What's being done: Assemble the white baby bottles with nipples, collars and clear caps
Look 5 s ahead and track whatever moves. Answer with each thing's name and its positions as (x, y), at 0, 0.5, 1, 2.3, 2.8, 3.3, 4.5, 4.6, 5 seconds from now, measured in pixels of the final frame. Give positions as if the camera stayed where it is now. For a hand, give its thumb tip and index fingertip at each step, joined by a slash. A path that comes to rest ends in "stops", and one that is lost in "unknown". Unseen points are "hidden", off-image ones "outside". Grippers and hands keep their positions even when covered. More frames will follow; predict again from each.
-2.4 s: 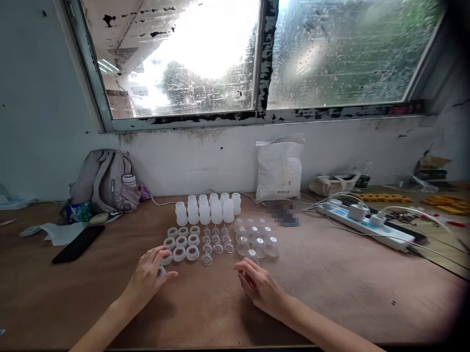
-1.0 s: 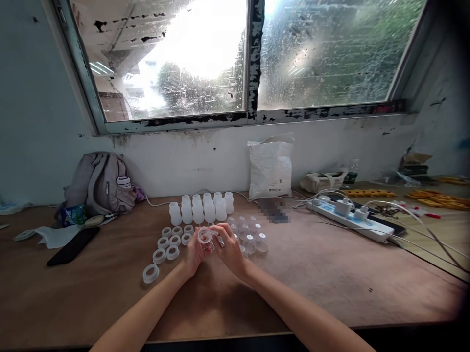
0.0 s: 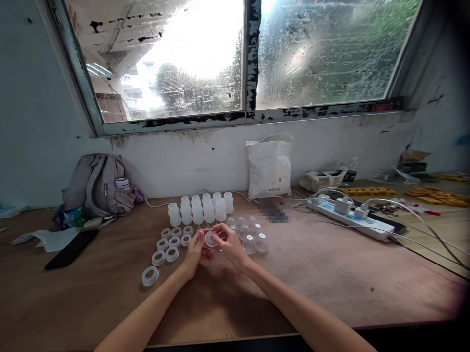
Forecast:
clear silicone nipple: (211, 239) (208, 237) (208, 239) (207, 240) (208, 240) (208, 240) (207, 241) (210, 240) (222, 229)
left hand: (203, 233)/(211, 233) (210, 239)/(209, 231) (208, 238)/(209, 234) (208, 241)/(211, 237) (210, 241)/(211, 239) (209, 241)/(210, 236) (209, 242)/(207, 239) (210, 240)/(207, 238) (209, 238)/(206, 235)
right hand: (213, 234)/(211, 233) (213, 235)/(209, 233) (212, 238)/(208, 236) (212, 241)/(213, 242) (214, 242)/(214, 244) (212, 242)/(211, 238) (212, 244)/(207, 239) (216, 237)/(212, 229) (226, 223)/(225, 229)

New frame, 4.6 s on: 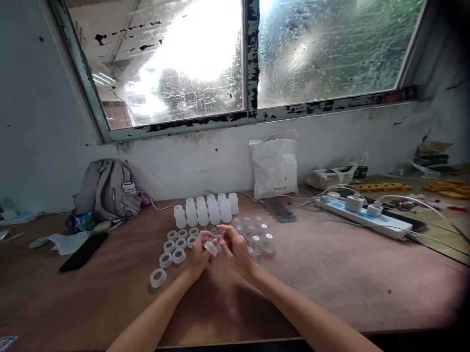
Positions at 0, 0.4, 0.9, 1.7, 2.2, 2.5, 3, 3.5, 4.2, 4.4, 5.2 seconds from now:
white screw collar: (211, 247) (223, 236) (230, 230) (226, 225) (226, 236) (225, 239) stops
clear silicone nipple: (216, 242) (227, 231) (234, 227) (232, 223) (229, 229) (228, 231) (226, 233) stops
white baby bottle: (180, 217) (180, 217) (181, 217) (211, 242) (217, 259) (217, 260) (216, 259) (216, 261) stops
left hand: (216, 242)/(213, 239) (214, 239)/(211, 236) (186, 208)/(177, 201) (210, 229)/(208, 221) (225, 249)/(225, 238) (226, 249)/(226, 243) (222, 248)/(220, 235) (223, 250)/(219, 235) (222, 248)/(219, 235) (223, 249)/(218, 234) (224, 250)/(217, 238)
right hand: (221, 238)/(218, 231) (231, 224)/(231, 231) (237, 219)/(237, 225) (239, 220)/(234, 221) (235, 226)/(230, 221) (231, 226)/(227, 222) (225, 227)/(226, 232) (225, 227)/(226, 233) (224, 229)/(224, 235) (224, 231)/(222, 234) (224, 232)/(225, 237)

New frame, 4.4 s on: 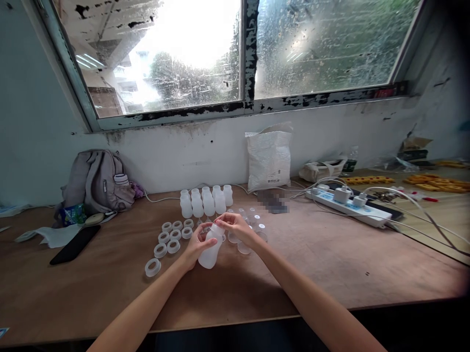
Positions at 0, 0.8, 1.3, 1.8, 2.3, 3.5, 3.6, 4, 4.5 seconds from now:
white screw collar: (217, 231) (217, 232) (218, 231) (219, 236) (208, 225) (213, 229) (214, 229) (214, 228) (207, 229)
white baby bottle: (209, 250) (210, 252) (213, 250) (215, 257) (206, 233) (209, 238) stops
clear dome cap: (244, 246) (244, 246) (244, 246) (244, 246) (244, 246) (217, 217) (216, 221) (213, 223) (201, 225)
left hand: (217, 239)/(213, 224) (218, 239)/(212, 228) (218, 239)/(218, 228) (226, 259)/(226, 252) (211, 234)/(206, 221) (218, 246)/(213, 234) (218, 246)/(213, 234) (218, 245)/(213, 234) (215, 248)/(213, 235)
right hand: (218, 221)/(217, 224) (219, 222)/(220, 228) (217, 219)/(224, 225) (211, 231)/(212, 232) (204, 216)/(205, 217) (225, 215)/(222, 209) (222, 218)/(218, 212) (216, 221)/(213, 217) (194, 216)/(200, 230)

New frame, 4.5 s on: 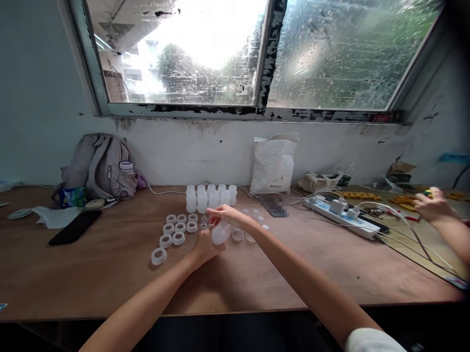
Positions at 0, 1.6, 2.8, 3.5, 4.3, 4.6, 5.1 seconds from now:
white screw collar: (218, 224) hidden (182, 192) stops
white screw collar: (159, 256) (159, 256) hidden (211, 220) stops
clear silicone nipple: (212, 232) (212, 232) (207, 234) (224, 218) (218, 222) stops
white baby bottle: (220, 234) hidden (184, 202) stops
clear dome cap: (216, 219) hidden (182, 188) stops
right hand: (207, 210)/(210, 224) (244, 210)/(239, 211) (209, 237)/(207, 230) (225, 219)/(219, 210) (215, 225)/(210, 213) (218, 223)/(211, 217) (213, 227)/(210, 221)

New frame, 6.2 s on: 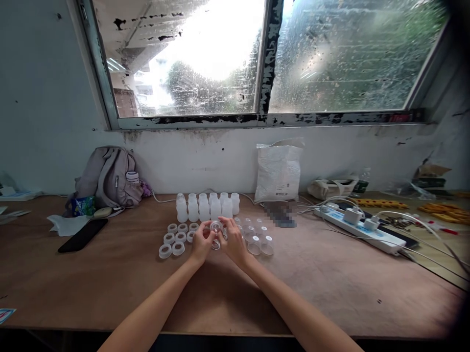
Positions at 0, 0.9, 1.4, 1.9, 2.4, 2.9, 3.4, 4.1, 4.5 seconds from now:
right hand: (221, 230)/(217, 220) (220, 232)/(218, 230) stops

